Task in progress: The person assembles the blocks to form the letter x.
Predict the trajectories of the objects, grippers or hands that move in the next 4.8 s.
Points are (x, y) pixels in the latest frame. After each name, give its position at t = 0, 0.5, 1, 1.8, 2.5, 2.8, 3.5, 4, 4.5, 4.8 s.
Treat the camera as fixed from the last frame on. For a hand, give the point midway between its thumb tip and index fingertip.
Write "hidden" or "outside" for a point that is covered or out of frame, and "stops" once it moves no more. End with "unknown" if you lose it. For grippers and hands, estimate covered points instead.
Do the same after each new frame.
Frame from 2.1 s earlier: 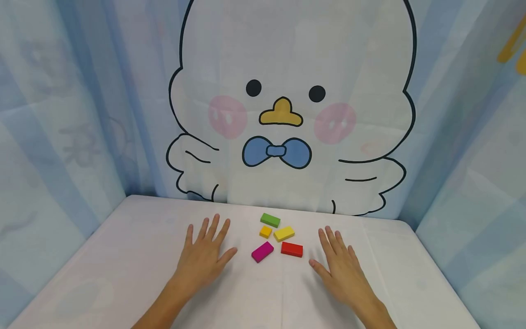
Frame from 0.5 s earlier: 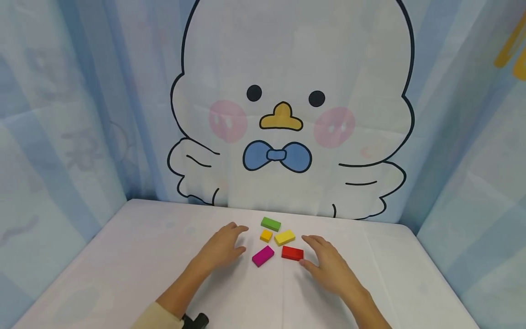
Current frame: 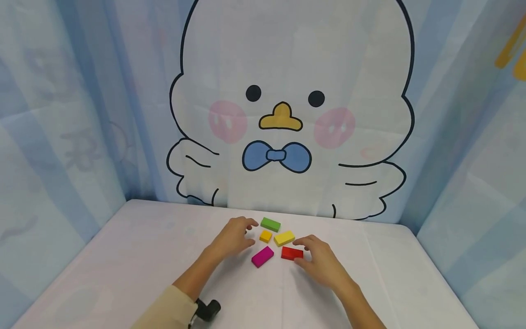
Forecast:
small orange-yellow cube block: (265, 237) (265, 237) (265, 237) (267, 235) (265, 235) (265, 237) (270, 251) (272, 269) (274, 277) (276, 278)
left hand: (258, 233) (266, 234) (270, 235) (273, 236) (270, 235) (271, 237) (275, 253) (277, 271) (279, 280) (281, 282)

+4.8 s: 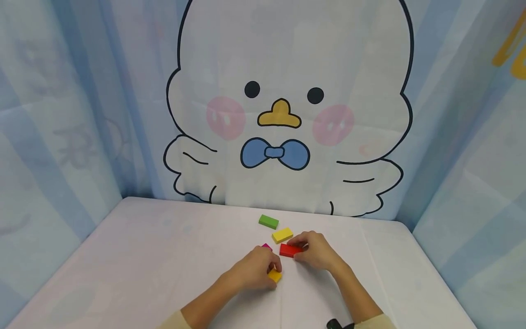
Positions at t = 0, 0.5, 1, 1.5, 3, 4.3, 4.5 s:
red rectangular block: (290, 250) (290, 250) (290, 250) (290, 250) (290, 253) (298, 263) (300, 266)
left hand: (279, 279) (279, 278) (271, 291) (273, 295) stops
right hand: (292, 250) (292, 250) (292, 249) (292, 249) (294, 251) (302, 261) (303, 264)

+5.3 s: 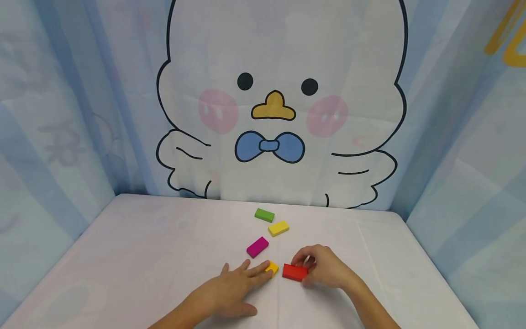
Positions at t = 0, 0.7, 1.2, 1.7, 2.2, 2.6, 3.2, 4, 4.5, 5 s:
red rectangular block: (295, 272) (295, 274) (293, 278) (288, 282) (285, 282) stops
right hand: (298, 273) (296, 271) (294, 276) (288, 282) (285, 282) (285, 282) (286, 280) (288, 269) (281, 274) (281, 277)

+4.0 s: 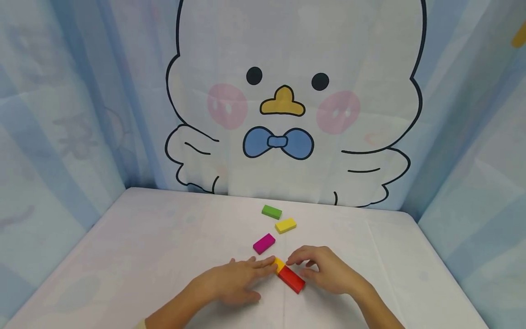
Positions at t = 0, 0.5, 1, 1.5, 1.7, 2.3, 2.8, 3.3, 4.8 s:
left hand: (273, 283) (265, 280) (263, 278) (261, 269) (258, 264) (262, 246) (267, 243) stops
right hand: (294, 267) (287, 272) stops

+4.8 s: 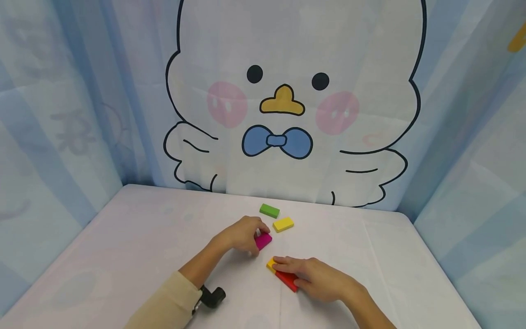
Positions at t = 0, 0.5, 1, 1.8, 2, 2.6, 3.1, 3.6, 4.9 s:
magenta rectangular block: (263, 241) (261, 244) (257, 250) (255, 266) (255, 269) (256, 274) (255, 277) (260, 276) (264, 277)
left hand: (267, 243) (265, 245) (262, 252) (260, 267) (259, 271) (261, 276) (257, 276) (260, 277) (263, 278)

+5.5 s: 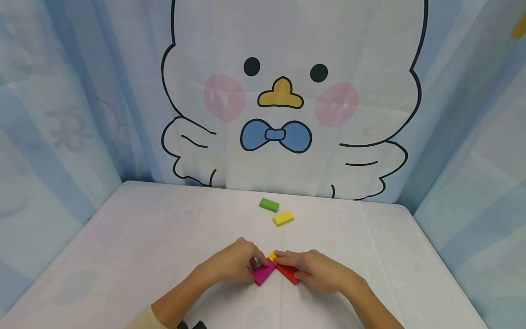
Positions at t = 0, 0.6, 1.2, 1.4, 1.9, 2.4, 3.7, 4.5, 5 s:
right hand: (285, 266) (285, 266) (285, 266) (286, 266) (291, 258) (295, 254) (296, 238) (292, 217) (289, 215)

